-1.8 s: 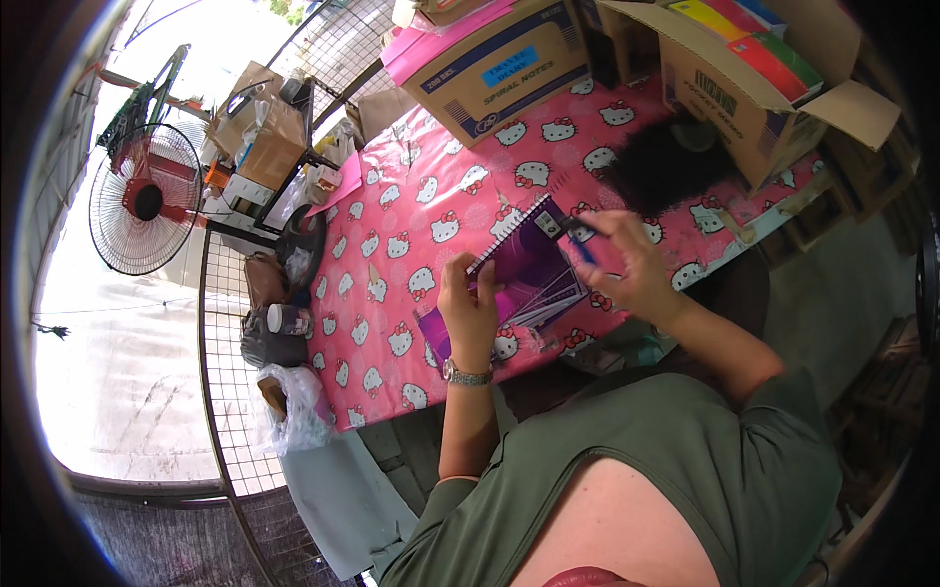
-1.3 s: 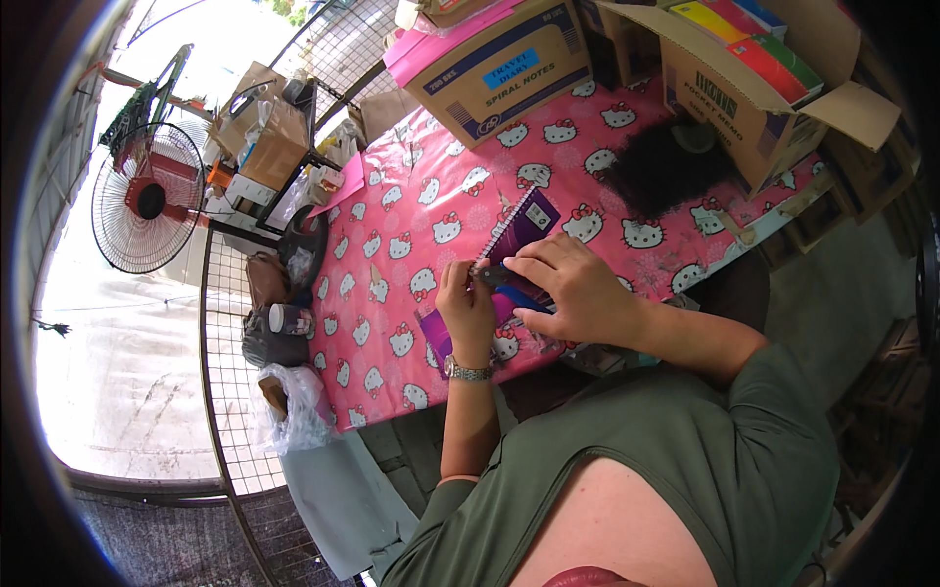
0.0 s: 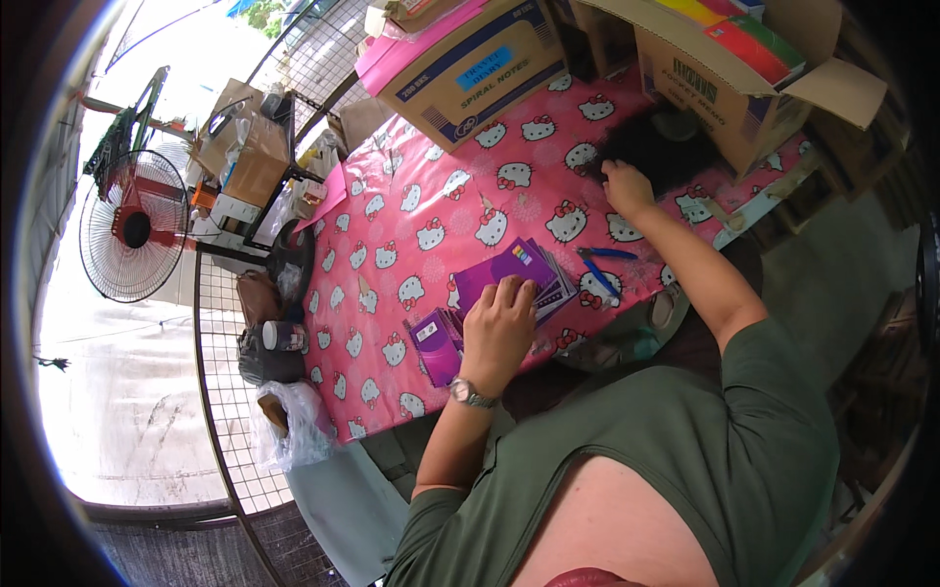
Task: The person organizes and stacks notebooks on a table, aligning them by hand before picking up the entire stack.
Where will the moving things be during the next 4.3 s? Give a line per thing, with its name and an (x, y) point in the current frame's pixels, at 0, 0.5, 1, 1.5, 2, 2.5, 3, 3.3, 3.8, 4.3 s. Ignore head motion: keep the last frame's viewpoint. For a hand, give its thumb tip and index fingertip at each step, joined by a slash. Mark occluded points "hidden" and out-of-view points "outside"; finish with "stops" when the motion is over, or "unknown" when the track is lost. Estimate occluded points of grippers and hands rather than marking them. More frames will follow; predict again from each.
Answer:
dark green rubber pad: (676, 125) (676, 125) (676, 125) (676, 125) (660, 126) (507, 271) (509, 259) (495, 260) (465, 270) (612, 120)
purple pocket notebook: (502, 276) (499, 272) (496, 273) (497, 272) (505, 282) (494, 290) (495, 284) (495, 291) (493, 281) (491, 258)
black spiral binding coil: (590, 172) (559, 240) (550, 270) (535, 284) (544, 288) (533, 288) (540, 275) (525, 284) (496, 275) (468, 250)
left hand: (529, 308)/(530, 284) (500, 281)/(492, 266) (506, 281)/(493, 270) (515, 292)/(505, 270) (512, 295)/(507, 276) (500, 295)/(482, 279) (513, 284)/(484, 269) (510, 291)/(474, 275) (470, 291)/(460, 280) (455, 279)/(447, 279)
right hand: (608, 183)/(607, 173) (543, 254)/(522, 244) (540, 260)/(527, 263) (530, 289)/(513, 265) (648, 140)/(653, 118) (523, 272)/(497, 270) (512, 265)/(493, 260) (500, 253)/(480, 267) (482, 275)/(473, 266) (605, 132)/(623, 105)

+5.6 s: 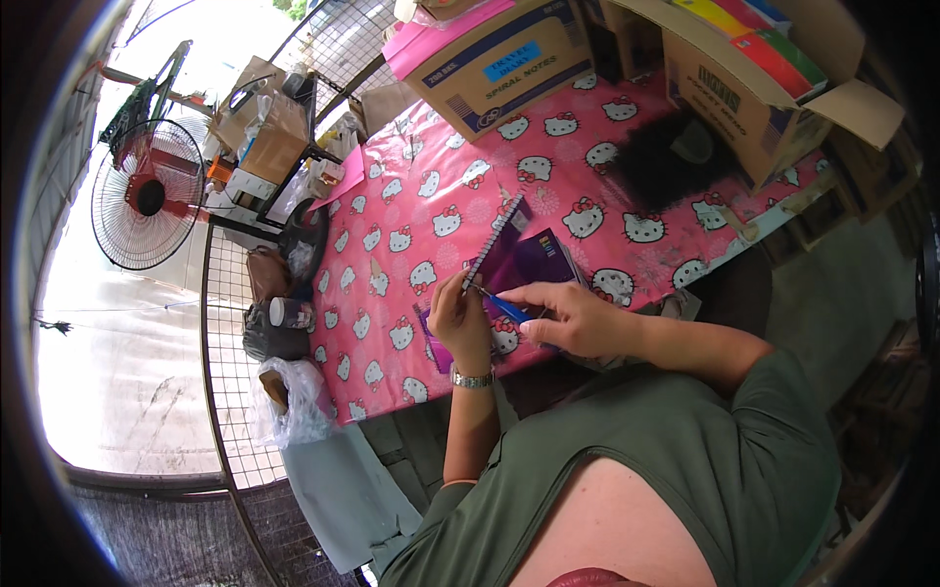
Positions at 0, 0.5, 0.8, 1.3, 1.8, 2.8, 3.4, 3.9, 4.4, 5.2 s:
blue-handled cutting pliers: (507, 307) (621, 257) (616, 276) stops
stack of purple spiral notebooks: (438, 343) (438, 343) (458, 328) (457, 348) (397, 302) (495, 234) (487, 247) (494, 230) (478, 200) (535, 217)
purple pocket notebook: (496, 247) (462, 337) (457, 329) (456, 348) hidden hidden hidden hidden hidden hidden
left hand: (464, 285)/(465, 270) (442, 302)/(434, 287) (432, 313)/(425, 321) (441, 344)/(449, 341) (427, 325)/(410, 266) (540, 289)/(506, 243) (542, 295)/(518, 247) (545, 283)/(508, 231) (540, 272)/(509, 213) (515, 318)/(483, 213)
right hand: (524, 337)/(504, 303) (623, 260)/(629, 236) (530, 375)/(524, 354) (472, 358)/(491, 341) (482, 322)/(464, 172) (536, 297)/(526, 170) (548, 291)/(495, 195) (541, 290)/(534, 169) (532, 277)/(523, 134) (549, 278)/(602, 146)

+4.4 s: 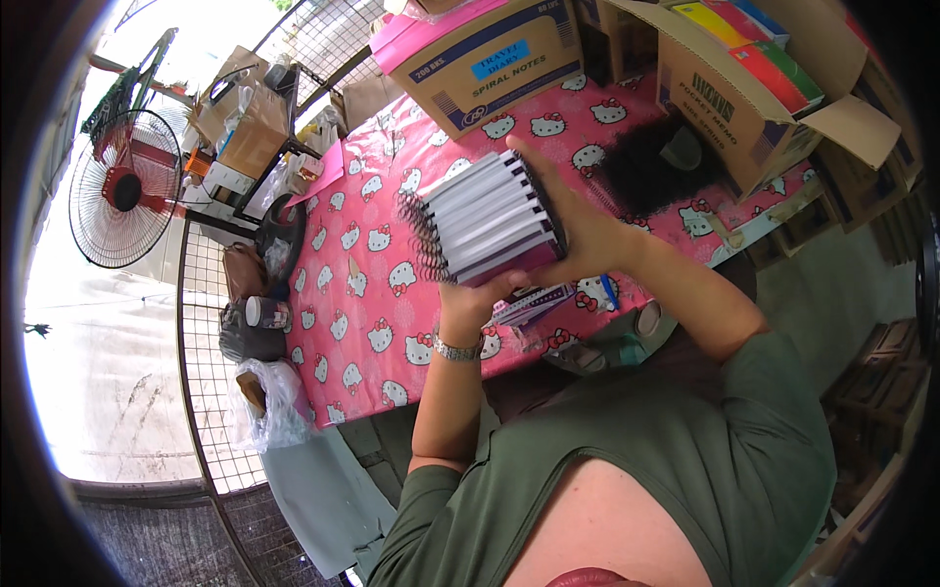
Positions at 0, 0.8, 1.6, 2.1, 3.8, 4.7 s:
stack of purple spiral notebooks: (486, 220) (543, 226) (493, 264) (364, 327) (383, 360) (383, 357)
left hand: (527, 280)/(495, 218) (504, 330)/(468, 217) (476, 311)/(510, 224) (322, 351)/(341, 306) (417, 378)/(407, 389) (415, 383)/(409, 393)
right hand: (518, 286)/(515, 137) (539, 289)/(597, 153) (486, 311)/(570, 249) (388, 324)/(383, 193) (644, 168)/(636, 157) (681, 172)/(654, 170)

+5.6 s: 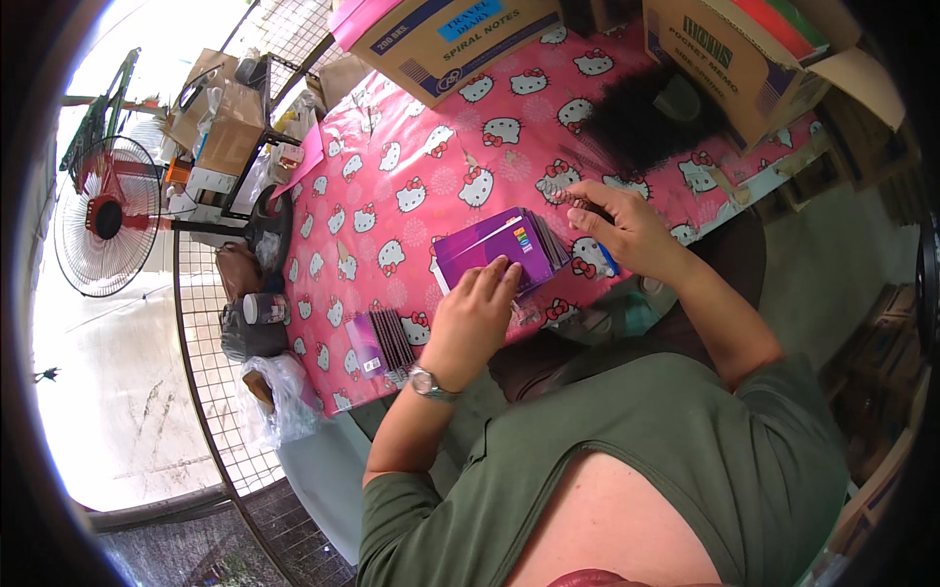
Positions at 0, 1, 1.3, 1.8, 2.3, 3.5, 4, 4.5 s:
dark green rubber pad: (677, 100) (677, 100) (677, 100) (677, 100) (677, 100) (510, 219) (488, 229) (661, 97)
purple pocket notebook: (492, 252) (483, 239) (486, 239) (488, 240) (492, 242) (493, 258) (493, 256) (501, 219)
black spiral binding coil: (573, 201) (527, 226) (535, 227) (537, 236) (553, 236) (537, 238) (500, 244) (479, 210)
left hand: (502, 300)/(514, 261) (498, 235)/(491, 224) (504, 239)/(493, 229) (513, 241)/(504, 220) (509, 257)/(501, 239) (477, 262)/(463, 245) (473, 257)/(458, 241) (450, 249)/(450, 244)
right hand: (575, 214)/(564, 201) (528, 228)/(513, 209) (530, 220)/(511, 204) (537, 234)/(511, 203) (600, 118)/(591, 93) (505, 245)/(485, 237) (476, 235)/(459, 236) (649, 110)/(661, 79)

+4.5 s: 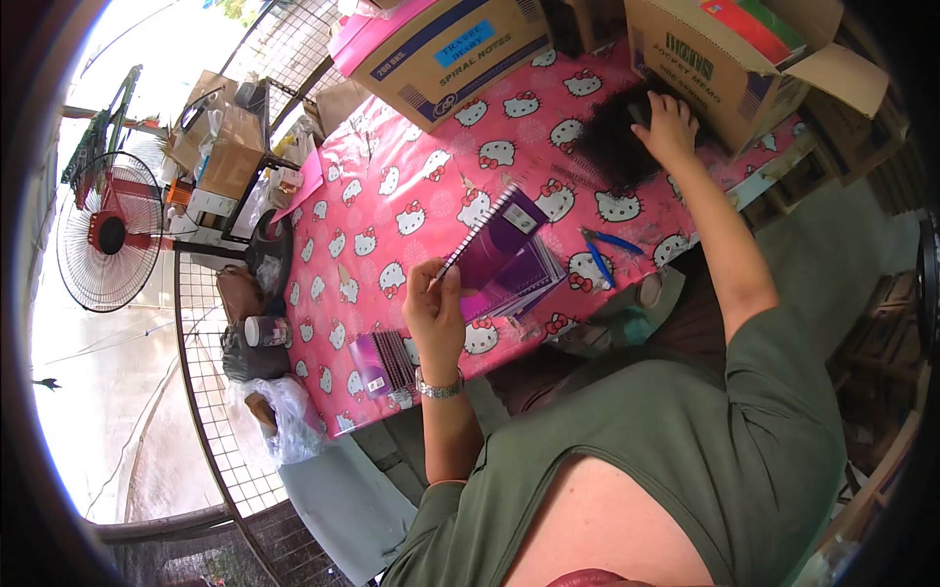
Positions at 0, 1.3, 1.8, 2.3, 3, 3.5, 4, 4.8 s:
blue-handled cutting pliers: (602, 249) (501, 307) (582, 248) stops
dark green rubber pad: (640, 113) (649, 109) (649, 109) (649, 109) (649, 109) (649, 109) (626, 103) (506, 242)
purple pocket notebook: (496, 239) (486, 240) (420, 326) (414, 318) stops
purple pocket notebook: (514, 279) (514, 279) (514, 279) (492, 263) (484, 263) (486, 265) (497, 271) (489, 276)
black spiral binding coil: hidden hidden hidden (566, 176) (532, 246) (518, 274) (527, 277) (527, 261)
left hand: (449, 271)/(449, 267) (451, 285)/(448, 276) (415, 341)/(397, 341) (511, 309)/(514, 286) (486, 272)/(481, 254) (504, 280)/(493, 259) (490, 284)/(469, 271) (477, 280)/(461, 264)
right hand: (631, 126)/(640, 95) (524, 326)/(494, 296) (582, 260)/(580, 230) (578, 173)/(570, 165) (532, 246)/(508, 238) (522, 275)/(507, 247) (605, 127)/(612, 103) (510, 255)/(484, 250)

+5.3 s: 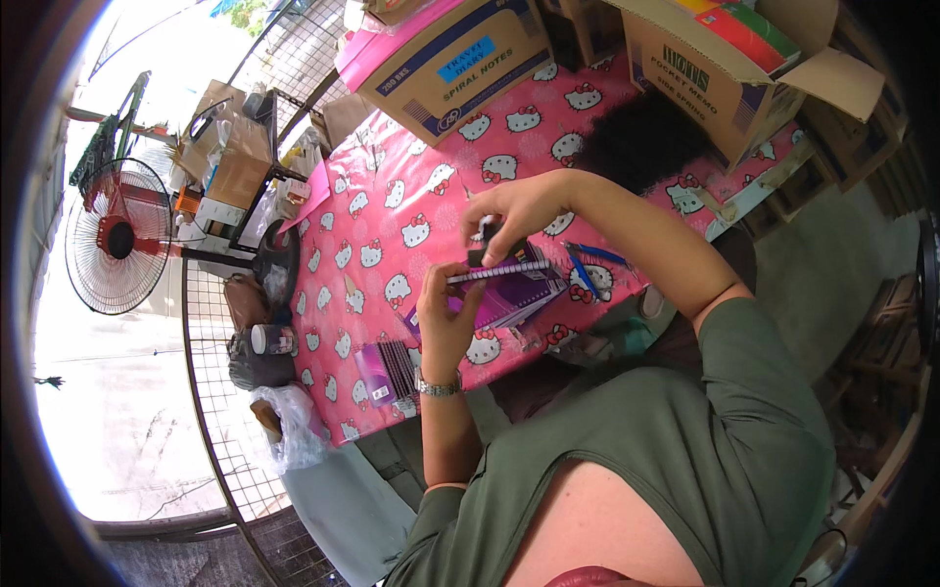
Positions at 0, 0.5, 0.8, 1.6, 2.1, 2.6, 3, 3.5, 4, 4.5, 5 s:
blue-handled cutting pliers: (586, 263) (586, 263) (586, 263) (494, 309) (571, 227) (586, 266) stops
dark green rubber pad: (489, 251) (519, 177) (644, 129) (644, 129) (644, 129) (644, 129) (644, 129) (644, 129) (644, 129) (502, 243) (514, 253)
purple pocket notebook: (493, 279) (492, 277) (496, 252) (496, 247) (377, 311) (421, 328) stops
purple pocket notebook: hidden hidden (498, 280) (498, 280) (498, 280) (498, 280) (487, 271) (487, 271) (486, 275) (468, 284) (481, 285)
black spiral binding coil: (502, 270) (495, 269) (484, 235) (490, 238) (380, 304) hidden hidden hidden hidden hidden hidden
black spiral binding coil: hidden hidden hidden hidden hidden (585, 173) (545, 240) (535, 259) (539, 280) (533, 278) (528, 279)
left hand: (478, 284)/(463, 270) (475, 282)/(457, 270) (458, 273)/(455, 271) (466, 284)/(458, 271) (363, 309)/(359, 301) (506, 301)/(503, 285) (489, 282)/(488, 265) (503, 275)/(494, 259) (510, 286)/(506, 268) (513, 290)/(494, 272) (519, 291)/(485, 268)
right hand: (490, 257)/(473, 251) (531, 198)/(533, 175) (601, 194)/(607, 155) (520, 328)/(497, 279) (568, 257)/(567, 219) (584, 186)/(583, 179) (548, 242)/(531, 231) (544, 261)/(523, 245) (549, 212)/(540, 184) (527, 251)/(483, 225) (524, 278)/(494, 270)

